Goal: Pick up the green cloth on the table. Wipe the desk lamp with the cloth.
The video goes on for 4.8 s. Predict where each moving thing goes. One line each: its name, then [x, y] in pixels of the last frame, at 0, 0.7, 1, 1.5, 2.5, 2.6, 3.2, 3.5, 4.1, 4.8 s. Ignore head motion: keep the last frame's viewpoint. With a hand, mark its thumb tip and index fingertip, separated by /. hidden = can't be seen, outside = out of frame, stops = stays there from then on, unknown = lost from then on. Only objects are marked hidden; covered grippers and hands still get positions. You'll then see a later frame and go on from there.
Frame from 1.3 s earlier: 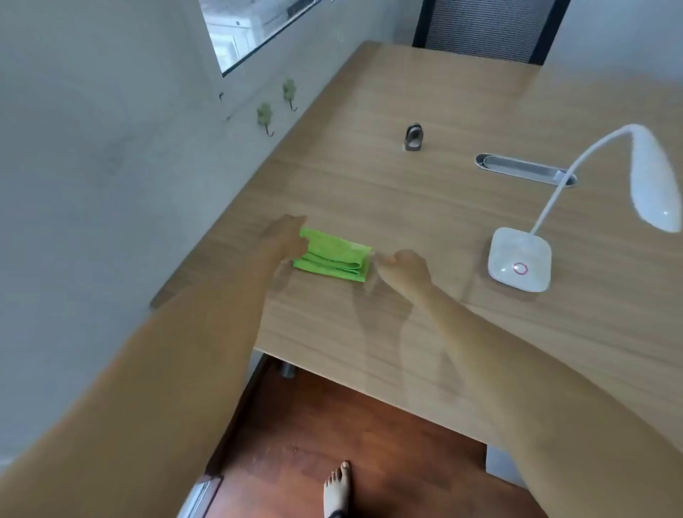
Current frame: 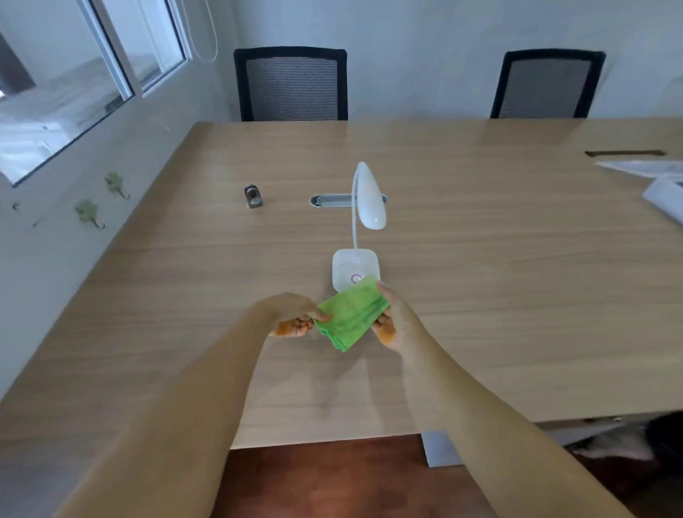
green cloth: [351, 313] [427, 242] [400, 156] [372, 218] [375, 188] [375, 174] [383, 191] [376, 217] [385, 289] [359, 274]
left hand: [328, 323]/[318, 313] [333, 175]/[331, 184] [372, 159]/[374, 170] [368, 161]/[373, 170] [367, 171]/[374, 173] [365, 171]/[373, 173] [366, 169]/[372, 174] [367, 162]/[372, 173] [341, 207]/[336, 200] [335, 283]/[336, 258]
right hand: [371, 283]/[364, 285] [428, 233]/[427, 214] [428, 176]/[394, 141] [410, 222]/[365, 212] [415, 205]/[376, 181] [411, 190]/[376, 162] [432, 222]/[390, 184] [423, 244]/[380, 212] [416, 309]/[388, 283] [373, 282]/[350, 266]

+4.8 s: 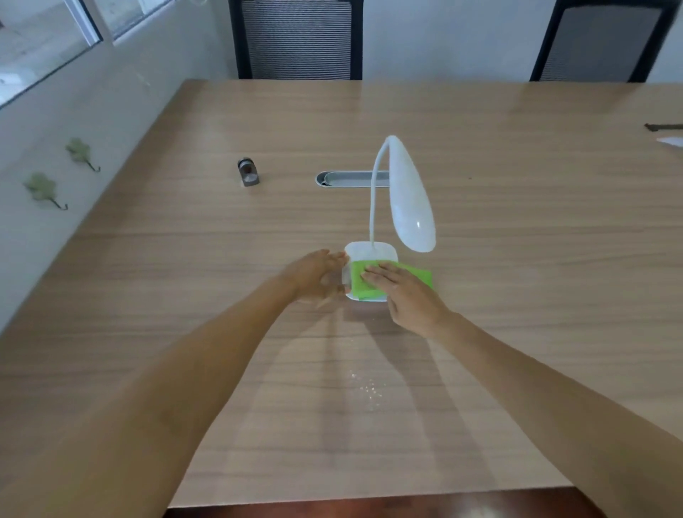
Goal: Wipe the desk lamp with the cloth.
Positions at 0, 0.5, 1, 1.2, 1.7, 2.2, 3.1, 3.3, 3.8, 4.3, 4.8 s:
green cloth: [376, 279] [379, 272] [381, 269] [391, 305] [367, 267] [386, 269] [389, 264] [400, 288] [369, 267] [368, 266] [393, 253]
right hand: [393, 289]/[364, 266] [398, 285]/[371, 262] [405, 280]/[376, 254] [405, 318]/[373, 292] [381, 278]/[358, 252] [408, 277]/[383, 253] [406, 277]/[387, 251] [421, 304]/[395, 273] [378, 278]/[358, 254] [383, 275]/[356, 254] [414, 263]/[390, 240]

